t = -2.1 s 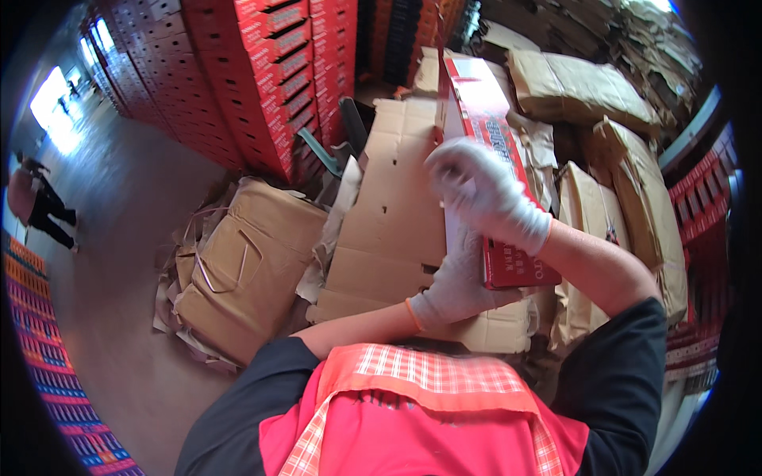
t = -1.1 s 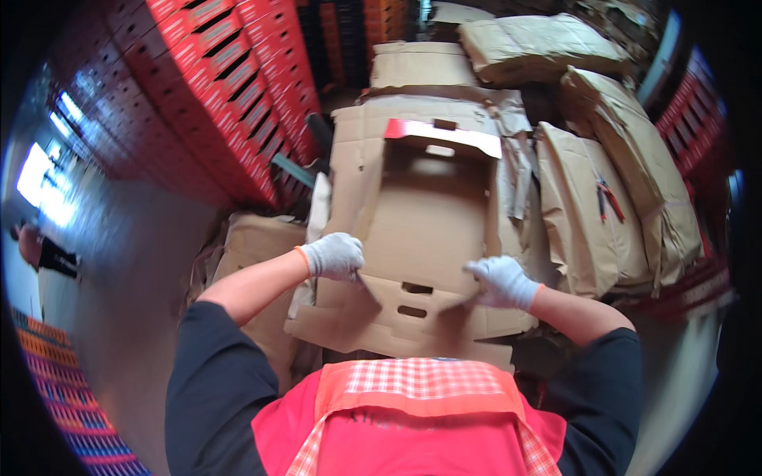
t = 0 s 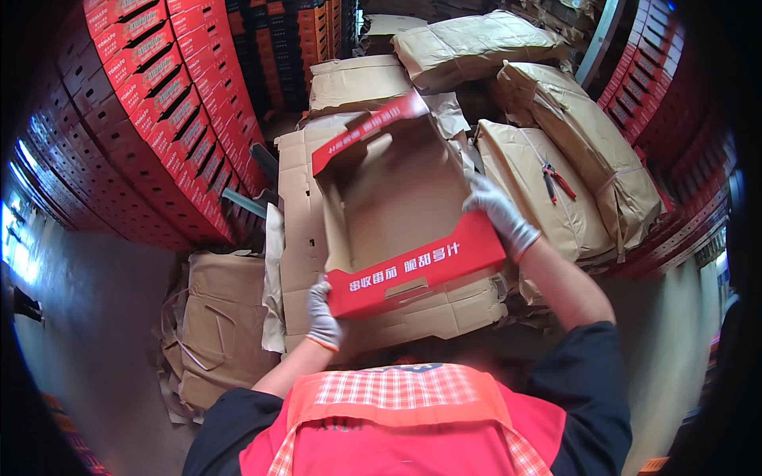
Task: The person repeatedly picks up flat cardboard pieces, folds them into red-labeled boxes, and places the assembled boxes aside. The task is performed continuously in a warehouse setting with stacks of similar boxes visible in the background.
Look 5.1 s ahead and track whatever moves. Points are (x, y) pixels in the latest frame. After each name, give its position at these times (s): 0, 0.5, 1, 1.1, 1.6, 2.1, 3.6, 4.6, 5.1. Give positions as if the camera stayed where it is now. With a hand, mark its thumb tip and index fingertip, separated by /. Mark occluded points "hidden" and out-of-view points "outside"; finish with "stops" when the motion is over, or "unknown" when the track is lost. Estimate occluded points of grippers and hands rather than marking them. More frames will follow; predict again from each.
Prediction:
red tomato cardboard box: (402, 208) (334, 232) (353, 227) (350, 227) (349, 222) (399, 201) (349, 223) (497, 403) (499, 396)
left hand: (330, 285)/(333, 272) (410, 308)/(391, 238) (426, 253)/(391, 193) (427, 257)/(393, 194) (319, 215)/(329, 183) (407, 312)/(403, 234) (358, 336)/(362, 304) (448, 426)/(450, 423) (441, 423)/(442, 419)
right hand: (462, 207)/(456, 179) (384, 155)/(394, 135) (432, 165)/(451, 175) (418, 169)/(435, 175) (377, 204)/(367, 155) (433, 241)/(432, 243) (368, 296)/(356, 272) (464, 436)/(486, 423) (461, 424)/(479, 412)

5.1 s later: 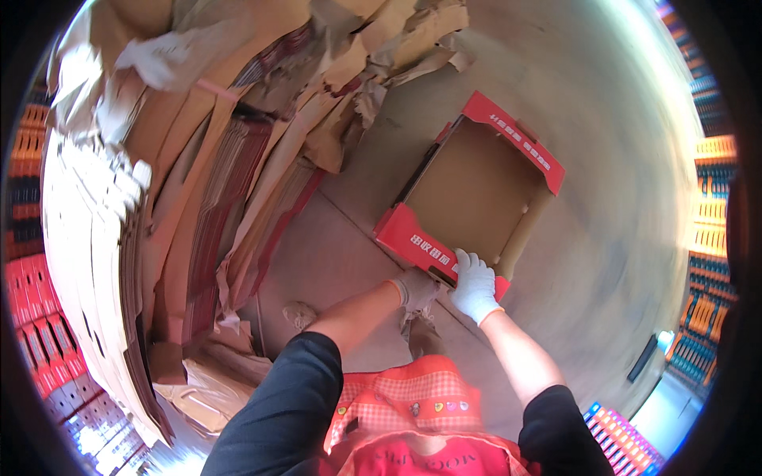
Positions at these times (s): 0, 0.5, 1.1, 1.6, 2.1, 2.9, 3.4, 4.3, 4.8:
red tomato cardboard box: (474, 196) (484, 205) (474, 204) (391, 192) (391, 192) (391, 192) hidden hidden hidden
red tomato cardboard box: (89, 262) (89, 262) (89, 262) (89, 262) (100, 241) (89, 247) (65, 281) (79, 253) (44, 292)
left hand: (428, 299)/(427, 291) (348, 248)/(350, 238) (382, 222)/(396, 223) (375, 381)/(377, 348) (112, 331)/(120, 331) (110, 306)/(93, 308) (89, 359)/(84, 351) (94, 355)/(93, 337) (122, 319)/(131, 305)
right hand: (449, 288)/(459, 252) (535, 264)/(533, 258) (504, 277)/(493, 272) (467, 315)/(458, 323) (109, 189)/(119, 137) (118, 300)/(97, 256) (69, 248)/(63, 249) (79, 223)/(81, 176) unknown

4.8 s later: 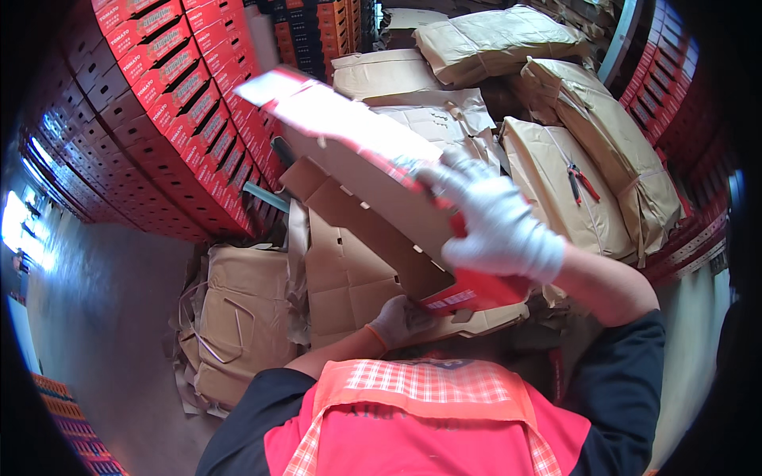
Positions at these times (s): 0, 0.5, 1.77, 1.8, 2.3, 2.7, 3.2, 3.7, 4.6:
red tomato cardboard box: (387, 202) (346, 218) (341, 234) (341, 231) (400, 196) (447, 181) (435, 178) (369, 181) (410, 235)
left hand: (409, 295)/(422, 298) (446, 280)/(421, 195) (351, 178)/(362, 145) (353, 211)/(358, 166) (395, 316)/(400, 247) (494, 297)/(453, 203) (487, 302)/(462, 228) (444, 331)/(443, 289) (358, 285)/(354, 267)
right hand: (455, 233)/(433, 169) (427, 183)/(433, 158) (382, 228)/(369, 183) (390, 218)/(377, 168) (450, 253)/(448, 258) (468, 224)/(476, 193) (389, 231)/(380, 221) (378, 195)/(385, 181) (458, 284)/(463, 261)

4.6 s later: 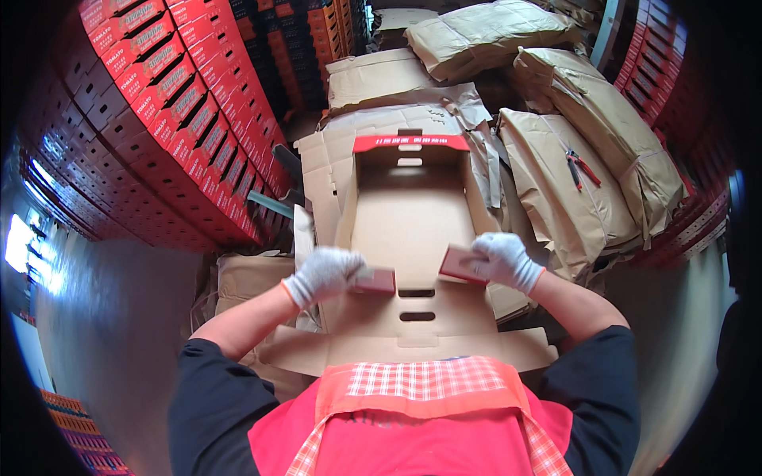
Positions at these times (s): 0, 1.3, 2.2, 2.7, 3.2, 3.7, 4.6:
red tomato cardboard box: (413, 232) (372, 229) (385, 226) (392, 212) (452, 195) (461, 183) (369, 230)
left hand: (364, 284)/(360, 267) (453, 311)/(455, 289) (469, 261)/(438, 192) (363, 237)/(360, 191) (447, 299)/(450, 233) (509, 295)/(451, 199) (316, 312)/(302, 287)
right hand: (463, 277)/(467, 254) (416, 197)/(412, 169) (454, 171)/(473, 174) (437, 189)/(426, 140) (467, 225)/(466, 230) (471, 228)/(481, 217) (392, 302)/(372, 267)

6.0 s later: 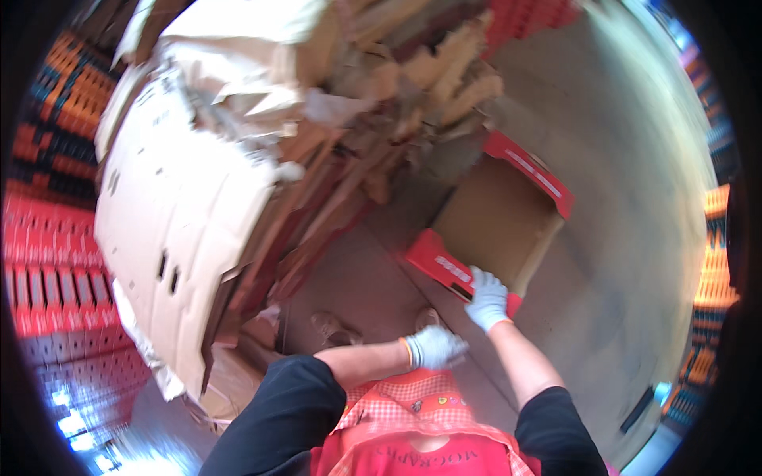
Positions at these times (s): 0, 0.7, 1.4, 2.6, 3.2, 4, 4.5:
red tomato cardboard box: (494, 224) (454, 195) (454, 195) hidden hidden hidden hidden
red tomato cardboard box: (179, 214) (173, 218) (158, 213) (118, 241) (152, 222) (87, 275) (94, 258)
left hand: (451, 358)/(457, 346) (160, 297)/(159, 302) (168, 257)/(148, 258) (130, 321)/(130, 331) (148, 313)/(144, 301) (122, 312)/(95, 273) (75, 242)/(60, 201)
right hand: (471, 302)/(474, 269) (216, 159)/(232, 120) (199, 237)/(187, 190) (151, 226)/(148, 221) (189, 198)/(188, 161) (31, 215)/(25, 193) (59, 175)/(52, 161)

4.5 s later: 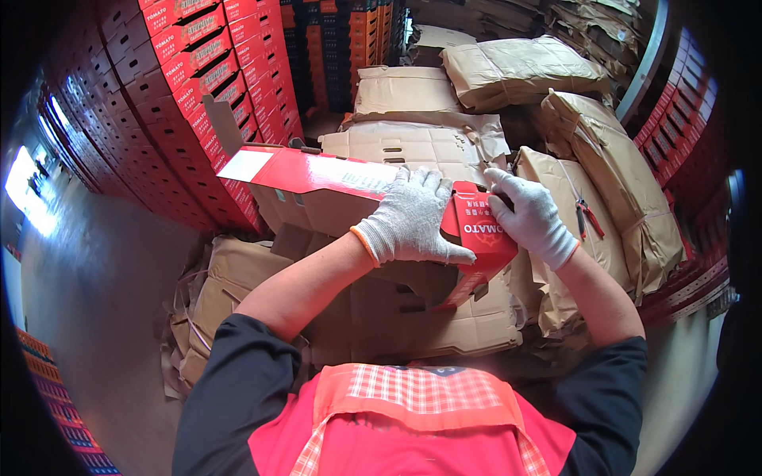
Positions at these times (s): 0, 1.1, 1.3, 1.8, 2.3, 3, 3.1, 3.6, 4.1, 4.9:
red tomato cardboard box: (375, 214) (368, 225) (365, 217) (398, 220) (467, 194) (457, 195) (449, 194) (389, 226) (367, 201) (421, 248)
left hand: (468, 263)/(443, 181) (465, 223)/(444, 165) (407, 204)/(414, 166) (383, 324)/(384, 244) (504, 311)/(516, 248) (492, 316)/(469, 244) (476, 310)/(430, 230) (429, 362)/(429, 339) (228, 258)/(214, 227) (376, 269)/(359, 265)
right hand: (489, 200)/(489, 175) (439, 180)/(441, 170) (425, 219)/(416, 177) (457, 255)/(454, 260) (507, 230)/(504, 208) (409, 216)/(402, 187) (425, 148)/(423, 133) (371, 258)/(385, 240) (436, 227)/(434, 226) (475, 273)/(489, 261)

